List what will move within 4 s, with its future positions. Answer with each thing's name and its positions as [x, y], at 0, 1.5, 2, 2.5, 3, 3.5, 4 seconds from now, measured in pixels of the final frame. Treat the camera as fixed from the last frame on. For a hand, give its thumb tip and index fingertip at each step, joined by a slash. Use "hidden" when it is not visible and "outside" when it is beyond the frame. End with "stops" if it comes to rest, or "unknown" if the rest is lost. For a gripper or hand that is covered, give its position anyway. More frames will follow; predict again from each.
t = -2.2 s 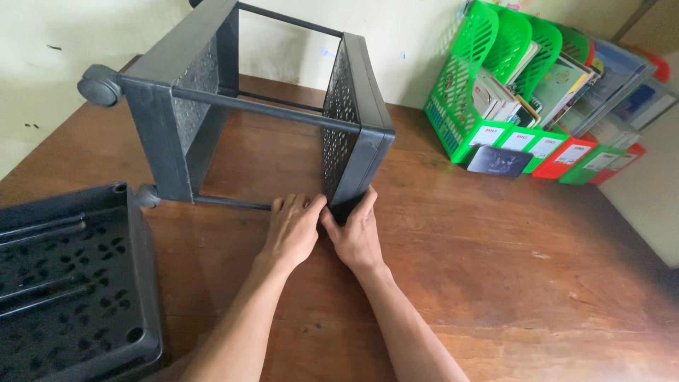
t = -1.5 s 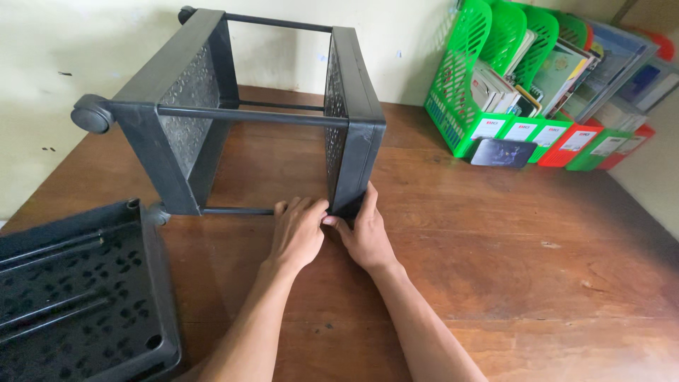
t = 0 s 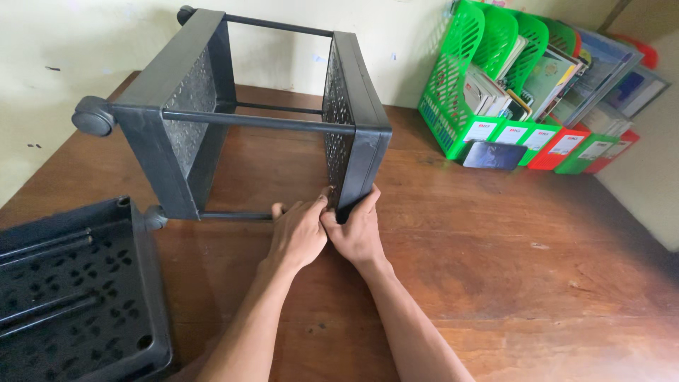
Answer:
black plastic two-tier wheeled cart: [263, 121] [248, 112] [254, 111] [252, 115] [252, 115] [244, 94] [276, 105]
left hand: [325, 213]/[330, 200] [322, 214]/[324, 214] [322, 216]/[318, 205] [320, 215]/[325, 209] [322, 215]/[319, 212] [296, 210]/[280, 181] [232, 190]/[142, 181]
right hand: [329, 209]/[366, 182] [351, 198]/[325, 203] [350, 204]/[325, 203] [349, 205]/[330, 201] [353, 204]/[331, 204] [330, 207]/[341, 186] [349, 191]/[347, 187]

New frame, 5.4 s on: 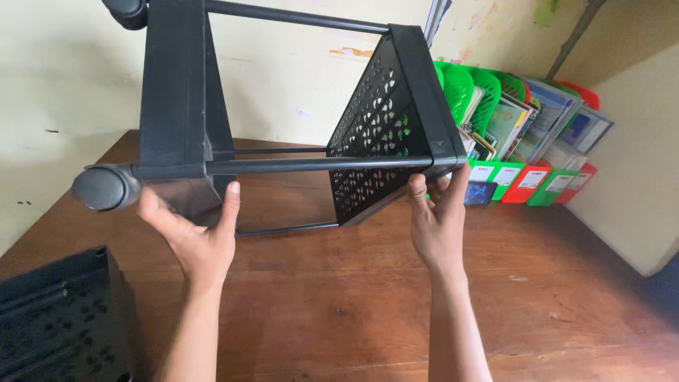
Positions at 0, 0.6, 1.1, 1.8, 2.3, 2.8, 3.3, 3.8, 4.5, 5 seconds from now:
black plastic two-tier wheeled cart: [292, 133] [299, 158] [294, 145] [294, 144] [293, 126] [292, 123] [288, 125] [288, 136] [290, 168] [292, 181]
left hand: [233, 188]/[147, 180] [243, 187]/[176, 147] [245, 241]/[200, 224] [248, 241]/[208, 239] [239, 225]/[203, 222] [236, 215]/[199, 203] [231, 204]/[186, 176] [228, 190]/[209, 178] [228, 183]/[219, 173] [231, 182]/[217, 166]
right hand: [416, 174]/[449, 146] [427, 177]/[422, 166] [369, 222]/[367, 211] [353, 244]/[361, 219] [358, 230]/[369, 204] [366, 214]/[383, 184] [375, 200]/[388, 171] [383, 189]/[391, 165] [393, 182]/[383, 190] [381, 191]/[384, 185]

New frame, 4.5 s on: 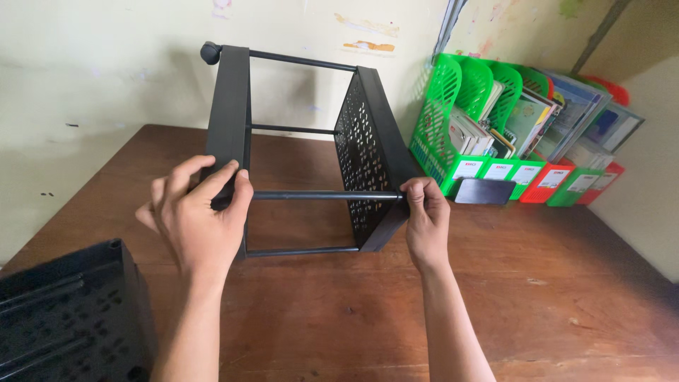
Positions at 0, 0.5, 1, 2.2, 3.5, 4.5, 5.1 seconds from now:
black plastic two-tier wheeled cart: [308, 164] [309, 178] [306, 179] [294, 171] [281, 163] [283, 175] [285, 176]
left hand: [244, 178]/[235, 168] [247, 178]/[233, 160] [311, 209]/[311, 200] [342, 267]/[349, 244] [343, 257]/[346, 251] [342, 258]/[344, 219] [345, 257]/[349, 246]
right hand: [414, 181]/[403, 190] [400, 190]/[403, 183] [385, 211]/[420, 183] [354, 258]/[381, 234] [349, 266]/[380, 230] [345, 263]/[382, 218] [355, 263]/[391, 220]

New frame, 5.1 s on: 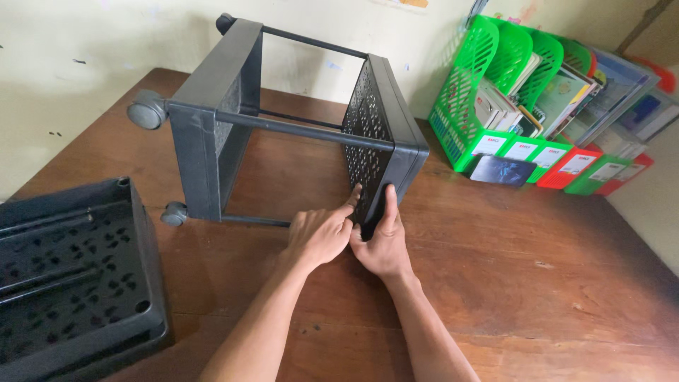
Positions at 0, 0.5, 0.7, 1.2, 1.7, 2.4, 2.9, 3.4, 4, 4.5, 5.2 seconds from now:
black plastic two-tier wheeled cart: [293, 129] [297, 126] [296, 126] [297, 125] [300, 126] [298, 131] [299, 132] [300, 133] [297, 129] [318, 90] [324, 92]
left hand: [348, 219]/[353, 208] [354, 235]/[357, 190] [358, 237]/[365, 189] [359, 244]/[364, 188] [360, 238]/[359, 197] [341, 229]/[331, 224] [335, 228]/[328, 227] [281, 187]/[278, 183] [240, 172]/[196, 162] [244, 174]/[220, 160] [241, 203]/[248, 207]
right hand: [358, 226]/[400, 185] [358, 219]/[400, 180] [360, 221]/[401, 182] [363, 220]/[401, 182] [372, 211]/[398, 179] [351, 218]/[398, 189] [353, 221]/[402, 196] [423, 183]/[392, 179] [417, 135]/[400, 128] [420, 170]/[413, 154] [386, 206]/[389, 195]

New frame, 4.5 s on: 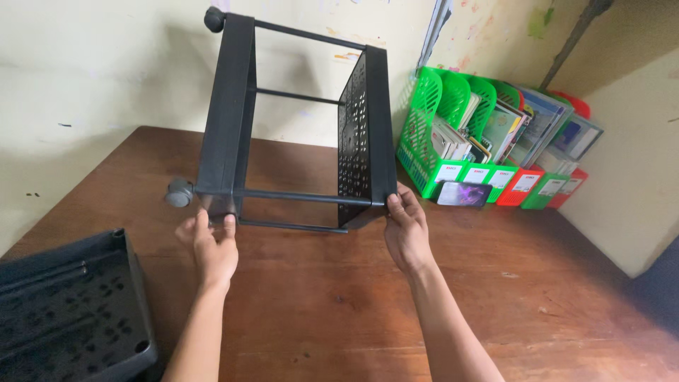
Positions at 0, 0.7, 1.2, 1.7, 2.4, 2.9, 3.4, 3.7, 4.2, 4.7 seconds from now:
black plastic two-tier wheeled cart: [297, 136] [302, 137] [306, 145] [304, 145] [311, 129] [310, 136] [314, 157] [310, 162] [304, 170] [294, 165]
left hand: [233, 216]/[209, 205] [229, 245]/[236, 248] [244, 227]/[234, 240] [249, 207]/[204, 186] [243, 211]/[210, 193] [241, 214]/[202, 188] [223, 244]/[216, 202] [226, 228]/[220, 204] [241, 231]/[232, 215] [243, 233]/[246, 246]
right hand: [393, 196]/[386, 183] [368, 234]/[370, 224] [368, 244]/[372, 231] [382, 208]/[394, 183] [378, 212]/[391, 200] [375, 213]/[388, 195] [383, 228]/[380, 221] [378, 231]/[374, 232] [387, 223]/[377, 209] [356, 232]/[359, 220]

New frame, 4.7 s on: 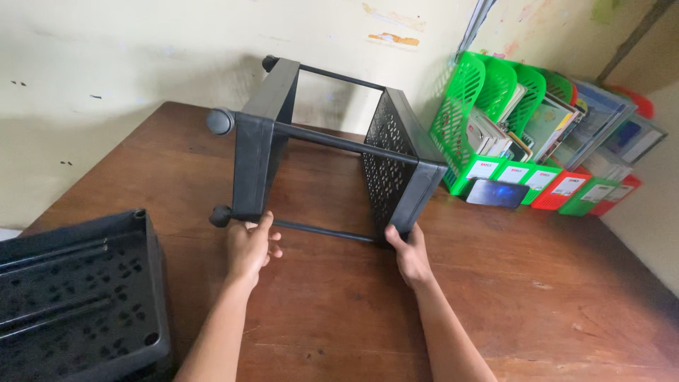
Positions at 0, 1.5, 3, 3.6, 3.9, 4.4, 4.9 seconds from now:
black plastic two-tier wheeled cart: [327, 149] [320, 151] stops
left hand: [269, 215]/[271, 229] [361, 251]/[369, 245] [365, 258]/[371, 231] [376, 256]/[367, 228] [371, 254]/[367, 234] [354, 250]/[353, 241] [345, 244]/[350, 242]
right hand: [387, 225]/[390, 212] [374, 235]/[410, 210] [376, 238]/[410, 212] [384, 228]/[397, 203] [399, 220]/[395, 218] [394, 223]/[403, 231] [391, 223]/[391, 213]

